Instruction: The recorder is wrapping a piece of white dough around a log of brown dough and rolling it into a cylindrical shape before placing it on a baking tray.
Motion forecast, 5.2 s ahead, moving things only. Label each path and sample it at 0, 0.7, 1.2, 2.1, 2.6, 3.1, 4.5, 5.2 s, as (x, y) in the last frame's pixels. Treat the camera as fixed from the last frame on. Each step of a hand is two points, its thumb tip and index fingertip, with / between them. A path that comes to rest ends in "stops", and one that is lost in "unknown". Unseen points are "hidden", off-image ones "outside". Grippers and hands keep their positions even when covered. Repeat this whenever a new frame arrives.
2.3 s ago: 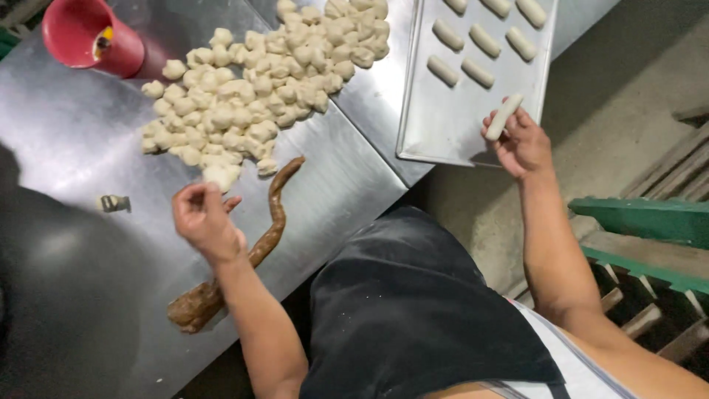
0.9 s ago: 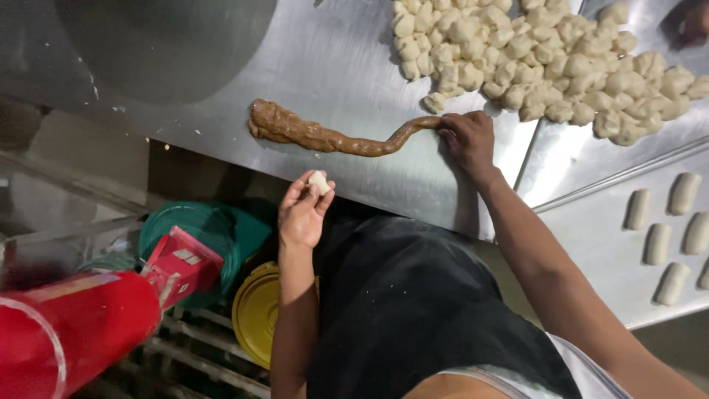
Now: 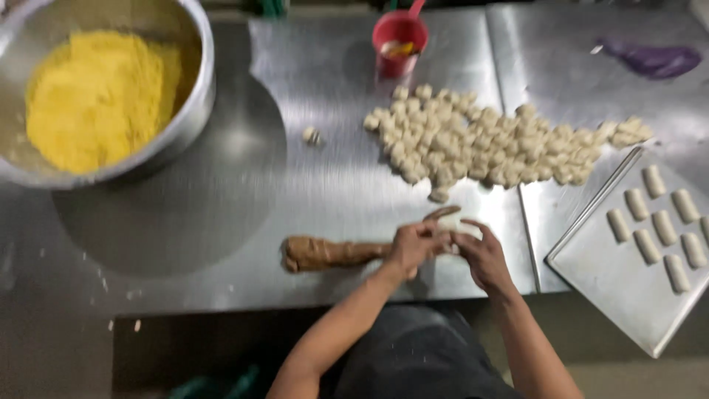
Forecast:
white dough piece: (450, 227) (465, 246) (474, 258) (482, 249) (486, 241) hidden (595, 240) (582, 230)
white dough piece: hidden hidden hidden hidden hidden hidden (446, 206) (375, 288)
left hand: (447, 234)/(449, 229) (469, 239)/(461, 240) (446, 261)/(447, 253) (479, 246)/(475, 242) (474, 242)/(478, 230) (460, 262)/(454, 248) (449, 209)/(439, 198) (377, 292)/(366, 283)
right hand: (458, 237)/(457, 224) (488, 247)/(483, 236) (466, 226)/(482, 202) (488, 244)/(488, 238) (492, 243)/(487, 230) (475, 278)/(471, 252) (594, 243)/(598, 238) (441, 221)/(437, 205)

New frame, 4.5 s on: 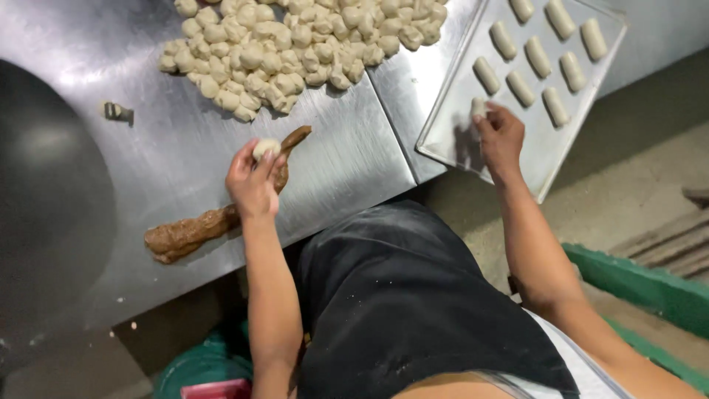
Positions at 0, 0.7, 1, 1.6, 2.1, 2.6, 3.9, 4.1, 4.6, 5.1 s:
long brown dough log: (225, 219) (217, 225) (200, 230) (212, 208) stops
white dough piece: (479, 111) (446, 112) stops
white dough piece: (266, 150) (239, 254) (214, 267) (298, 144) (357, 147) (336, 156) (337, 152) (340, 151) (333, 156) (326, 162)
left hand: (268, 153)/(257, 141) (237, 260)/(228, 253) (206, 277)/(201, 267) (302, 154)/(298, 136) (358, 148)/(342, 148) (320, 177)/(320, 165) (333, 151)/(325, 138) (331, 154)/(327, 148) (330, 171)/(325, 148) (245, 217)/(235, 220)
right hand: (475, 117)/(483, 107) (289, 156)/(271, 143) (281, 157)/(267, 152) (304, 147)/(311, 137) (368, 153)/(366, 142) (326, 132)/(333, 120) (345, 146)/(333, 134) (339, 157)/(335, 147) (340, 169)/(324, 145) (291, 115)/(325, 69)

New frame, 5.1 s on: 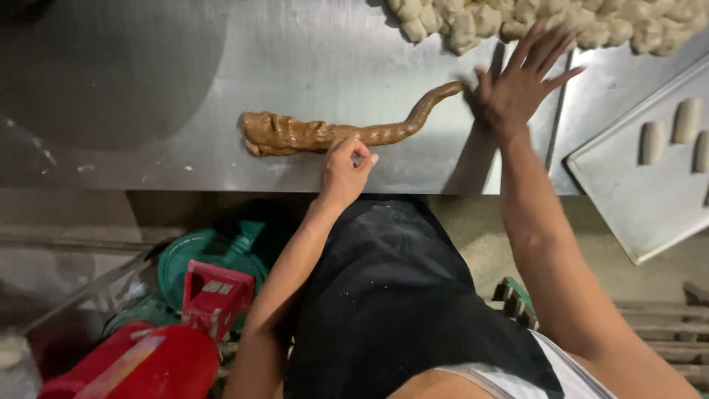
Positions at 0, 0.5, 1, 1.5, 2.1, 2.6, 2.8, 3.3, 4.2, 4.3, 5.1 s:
long brown dough log: (350, 134) (350, 134) (350, 134) (350, 134) (300, 155) (344, 136) stops
white dough piece: (471, 130) (459, 132) (611, 182) (615, 174) (621, 165) stops
white dough piece: hidden hidden outside (385, 130) (291, 201) (401, 109) (467, 127) (500, 131) (480, 120) (485, 126) (496, 121)
left hand: (375, 157)/(364, 156) (373, 3)/(364, 5) (406, 6)/outside (388, 134)/(378, 116) (290, 205)/(283, 195) (398, 124)/(400, 104) (465, 133)/(469, 110) (497, 123)/(484, 111) (468, 127)/(472, 122) (473, 112)/(483, 103) (490, 119)/(491, 103)
right hand: (474, 63)/(542, 25) (474, 141)/(471, 128) (612, 183)/(606, 165) (595, 150)/(612, 142) (404, 109)/(391, 98) (443, 132)/(444, 110) (482, 131)/(487, 113) (522, 142)/(521, 127) (475, 91)/(495, 55) (497, 98)/(504, 72) (514, 118)/(510, 106)

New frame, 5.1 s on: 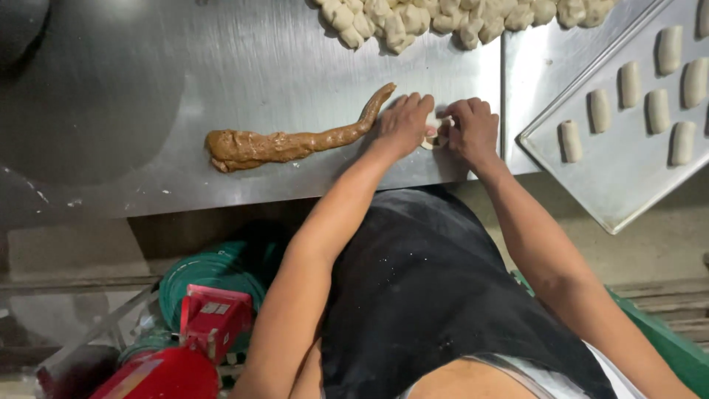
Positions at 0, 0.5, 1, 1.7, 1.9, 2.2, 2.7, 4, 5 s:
white dough piece: (436, 131) (420, 139) (390, 162) (437, 169) (516, 185) (578, 199) (585, 159) stops
white dough piece: hidden hidden hidden hidden hidden (345, 107) (314, 165) (337, 137) (429, 133)
left hand: (432, 129)/(430, 114) (419, 141)/(421, 129) (332, 181)/(317, 177) (388, 56)/(387, 56) (371, 66)/(362, 49) (342, 100)/(333, 102) (308, 167)/(302, 157) (342, 150)/(347, 127) (406, 155)/(415, 144)
right hand: (452, 127)/(446, 117) (437, 141)/(430, 128) (379, 182)/(412, 141) (442, 166)/(442, 157) (526, 190)/(515, 162) (576, 203)/(567, 184) (575, 163)/(595, 153) (350, 142)/(350, 131) (439, 104)/(447, 95)

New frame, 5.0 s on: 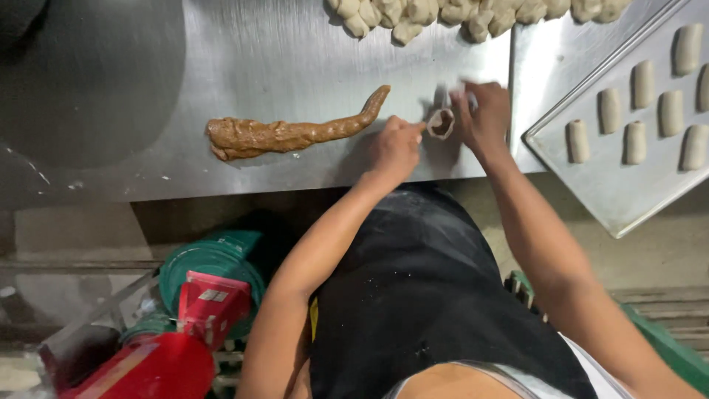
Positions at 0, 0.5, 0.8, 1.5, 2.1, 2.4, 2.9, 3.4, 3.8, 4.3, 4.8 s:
long brown dough log: (304, 134) (304, 134) (304, 134) (304, 134) (304, 134) (304, 134) (304, 134) (304, 134) (304, 134) (304, 134) (250, 149)
white dough piece: (441, 122) (431, 125) (425, 126) (433, 126) (416, 152) (417, 144) (418, 130) (576, 193) (610, 194) stops
white dough piece: hidden hidden hidden hidden hidden hidden hidden hidden hidden (351, 7) (214, 197)
left hand: (416, 143)/(426, 133) (394, 136)/(390, 130) (418, 104)/(425, 94) (420, 131)/(423, 110) (370, 155)/(360, 142) (330, 157)/(321, 153) (344, 148)/(339, 145) (376, 146)/(372, 141) (367, 67)/(362, 62) (364, 18)/(347, 16) (213, 202)/(192, 194)
right hand: (454, 93)/(463, 83) (416, 83)/(437, 43) (435, 103)/(437, 82) (447, 127)/(442, 112) (410, 181)/(420, 151) (409, 63)/(467, 22) (421, 140)/(426, 127) (572, 195)/(588, 188) (596, 222)/(620, 217) (540, 176)/(547, 167) (339, 128)/(318, 116)

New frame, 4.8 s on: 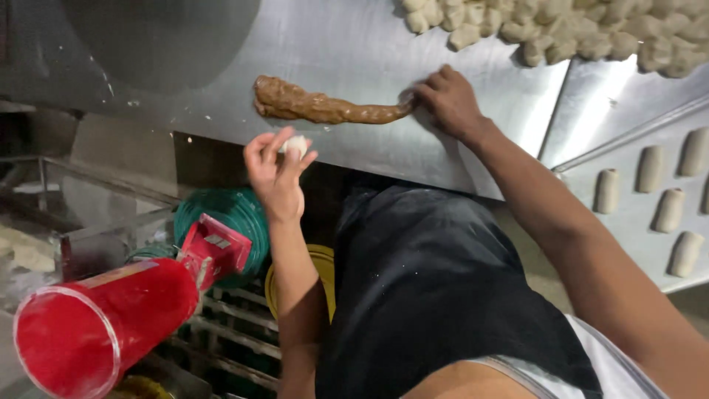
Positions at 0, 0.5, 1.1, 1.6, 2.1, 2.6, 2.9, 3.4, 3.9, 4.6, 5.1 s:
long brown dough log: (335, 110) (304, 104) (350, 101) stops
white dough piece: (294, 146) (286, 109) (468, 100) (500, 127) (505, 127) (495, 136) (499, 114) (500, 125) (497, 129) (478, 129) (525, 146)
left hand: (292, 151)/(273, 138) (283, 114)/(280, 97) (470, 114)/(475, 91) (505, 129)/(496, 117) (474, 138)/(496, 125) (455, 121)/(454, 114) (490, 119)/(493, 111) (500, 121)/(504, 102) (491, 127)/(497, 109) (471, 129)/(473, 115) (369, 153)/(364, 146)
right hand: (426, 109)/(410, 91) (407, 111)/(407, 101) (481, 111)/(484, 99) (509, 135)/(518, 122) (515, 119)/(531, 126) (496, 86)/(524, 51) (506, 94)/(518, 74) (509, 120)/(514, 106) (514, 126)/(511, 116) (476, 156)/(492, 124) (477, 85)/(541, 55)

